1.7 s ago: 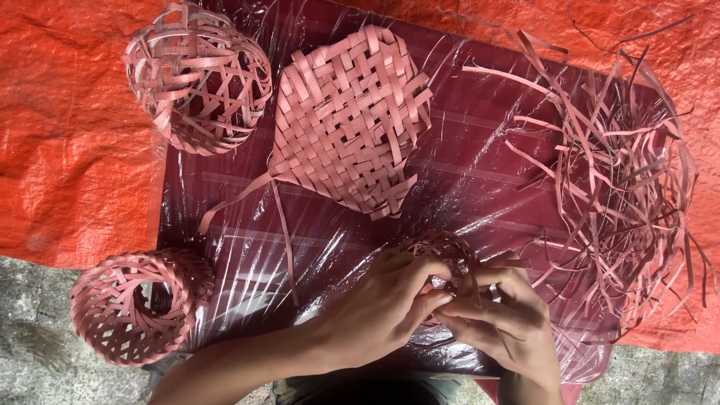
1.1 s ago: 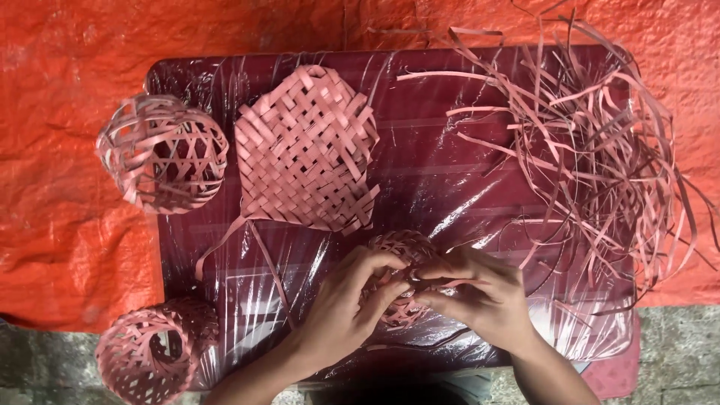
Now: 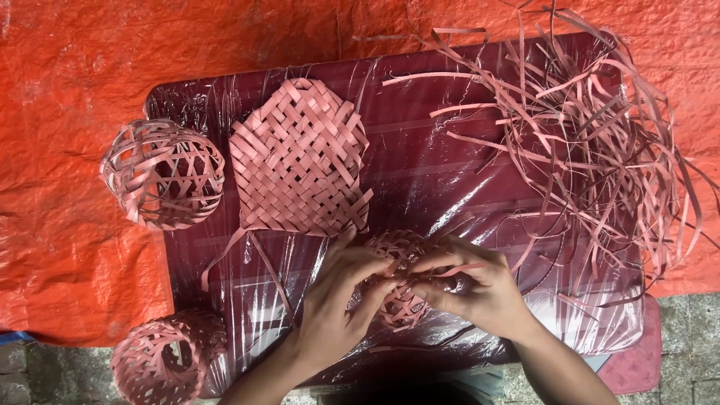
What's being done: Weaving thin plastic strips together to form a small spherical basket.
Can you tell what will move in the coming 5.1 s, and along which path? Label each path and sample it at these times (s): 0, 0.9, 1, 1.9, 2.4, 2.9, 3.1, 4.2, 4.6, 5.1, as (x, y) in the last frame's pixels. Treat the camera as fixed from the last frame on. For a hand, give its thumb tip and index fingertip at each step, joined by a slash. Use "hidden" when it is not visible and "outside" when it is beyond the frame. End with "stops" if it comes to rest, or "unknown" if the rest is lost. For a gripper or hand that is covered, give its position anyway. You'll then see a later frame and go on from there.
small pink woven ball basket: (397, 279) (396, 286) (394, 287) (390, 292) (388, 291) (388, 283) (384, 281) (396, 289) (399, 289) (392, 288)
left hand: (390, 286)/(384, 264) (392, 304)/(398, 291) (389, 303)/(396, 297) (389, 316)/(397, 308) (379, 315)/(394, 306) (375, 310)/(382, 286) (393, 314)/(396, 285) (398, 294)/(394, 287) (404, 308)/(403, 302) (400, 304)/(401, 289)
right hand: (417, 294)/(416, 275) (420, 303)/(419, 284) (419, 304)/(420, 286) (421, 312)/(417, 301) (409, 314)/(412, 293) (420, 297)/(451, 262) (418, 300)/(420, 272) (437, 280)/(425, 262) (438, 270)/(435, 264) (415, 313)/(412, 305)

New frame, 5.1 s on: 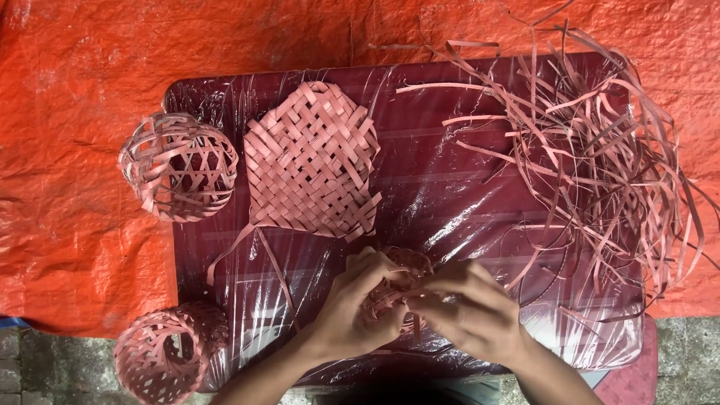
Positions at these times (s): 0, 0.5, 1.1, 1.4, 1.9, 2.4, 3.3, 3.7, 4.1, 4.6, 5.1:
small pink woven ball basket: (398, 290) (393, 296) (396, 297) (393, 297) (393, 298) (393, 298) (402, 301) (400, 303) (398, 305) (401, 303) (404, 305)
left hand: (406, 307)/(407, 293) (398, 299)/(406, 287) (391, 333)/(413, 287) (391, 327)/(408, 286) (394, 328)/(404, 293) (397, 334)/(409, 292) (417, 356)/(406, 278) (406, 350)/(408, 291) (395, 336)/(401, 302) (396, 328)/(404, 303) (399, 328)/(408, 307)
right hand: (421, 317)/(418, 309) (415, 334)/(413, 310) (423, 305)/(427, 293) (414, 308)/(421, 294) (417, 308)/(420, 293) (411, 310)/(415, 295) (418, 310)/(424, 290) (426, 309)/(429, 302) (420, 320)/(422, 303) (414, 320)/(414, 305) (418, 324)/(425, 319)

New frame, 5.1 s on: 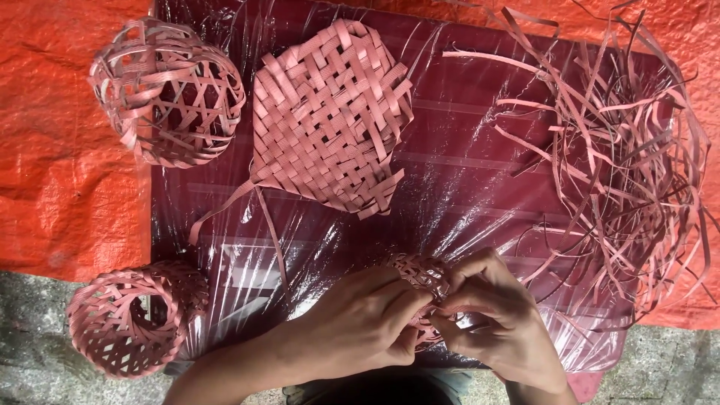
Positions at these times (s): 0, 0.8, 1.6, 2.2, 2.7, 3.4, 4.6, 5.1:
left hand: (410, 322)/(426, 302) (406, 317)/(423, 291) (407, 324)/(424, 305) (412, 325)/(423, 309) (403, 323)/(428, 306) (412, 329)/(436, 295) (419, 363)/(433, 283) (419, 353)/(433, 271)
right hand: (432, 321)/(443, 318) (432, 324)/(428, 309) (432, 339)/(425, 323) (433, 331)/(426, 317) (493, 324)/(493, 315) (452, 316)/(448, 302) (452, 322)/(442, 295) (437, 319)/(451, 307)

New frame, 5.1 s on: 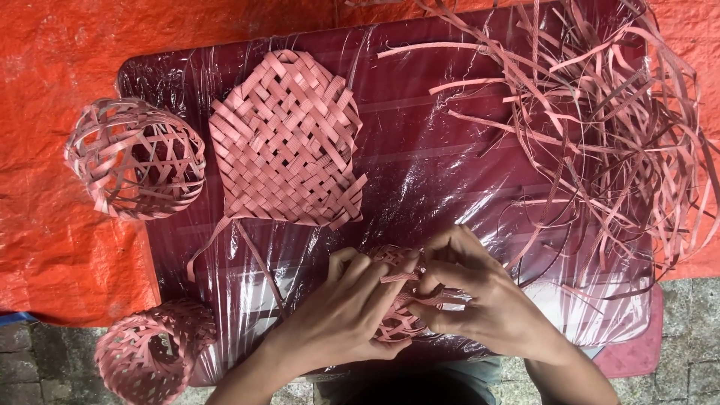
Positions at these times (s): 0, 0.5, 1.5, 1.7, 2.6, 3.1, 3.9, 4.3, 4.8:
small pink woven ball basket: (394, 294) (403, 288) (395, 287) (396, 286) (391, 291) (391, 290) (395, 272) (394, 268) (391, 276)
left hand: (409, 350)/(405, 268) (405, 353)/(404, 256) (398, 345)/(392, 249) (396, 340)/(394, 251) (405, 337)/(400, 255) (405, 342)/(400, 257) (410, 330)/(388, 247) (408, 320)/(389, 240) (404, 331)/(381, 251)
right hand: (411, 315)/(422, 301) (450, 274)/(431, 251) (442, 307)/(435, 295) (438, 312)/(420, 296) (409, 305)/(410, 292) (416, 295)/(415, 292) (416, 313)/(445, 229) (415, 307)/(456, 230) (415, 301)/(403, 258)

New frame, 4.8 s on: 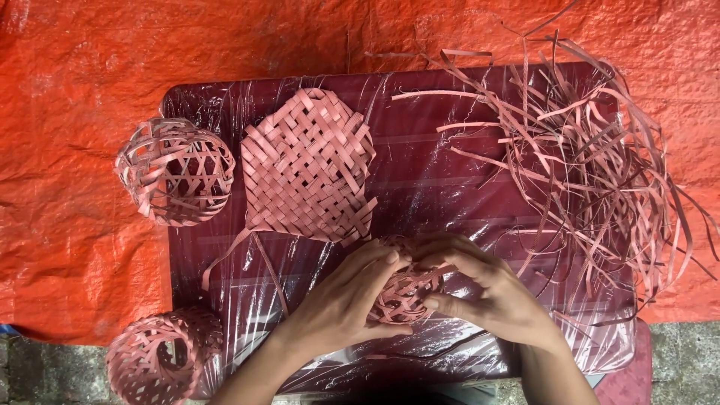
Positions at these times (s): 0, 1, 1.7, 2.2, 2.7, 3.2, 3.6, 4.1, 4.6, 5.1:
small pink woven ball basket: (403, 282) (417, 283) (402, 284) (397, 284) (393, 287) (389, 289) (392, 289) (393, 287) (396, 280) (397, 273)
left hand: (411, 339)/(397, 257) (415, 379)/(397, 255) (404, 304)/(418, 289) (392, 305)/(394, 291) (379, 314)/(395, 295) (376, 300)/(382, 312) (367, 306)/(377, 309) (369, 296)/(386, 273) (394, 313)/(395, 273) (389, 299)/(391, 272)
right hand: (424, 306)/(414, 266) (433, 312)/(432, 289) (411, 320)/(408, 298) (409, 317)/(406, 293) (408, 315)/(406, 301) (405, 319)/(402, 311) (406, 314)/(396, 305) (404, 308)/(401, 293) (412, 304)/(409, 290) (417, 299)/(413, 286)

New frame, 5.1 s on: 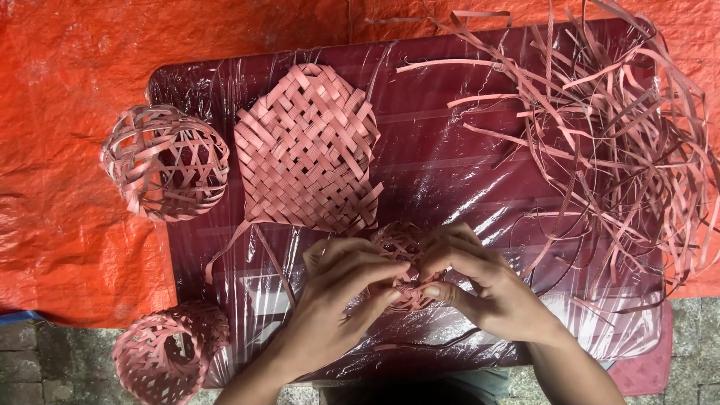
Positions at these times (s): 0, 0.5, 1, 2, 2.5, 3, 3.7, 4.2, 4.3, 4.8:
small pink woven ball basket: (402, 268) (401, 269) (401, 268) (395, 272) (395, 272) (392, 272) (390, 277) (396, 277) (396, 277) (391, 290)
left hand: (394, 295)/(396, 269) (388, 309)/(407, 284) (372, 282)/(402, 270) (407, 301)/(389, 286) (394, 306)/(387, 283) (394, 299)/(385, 287) (397, 313)/(380, 297) (398, 311)/(392, 292) (399, 312)/(396, 296) (383, 312)/(383, 284)
right hand: (424, 295)/(419, 282) (422, 299)/(419, 284) (424, 294)/(420, 283) (410, 298)/(407, 285) (406, 296)/(406, 283) (413, 293)/(411, 290) (401, 305)/(401, 296) (411, 308)/(411, 298) (410, 310)/(412, 297) (435, 311)/(410, 291)

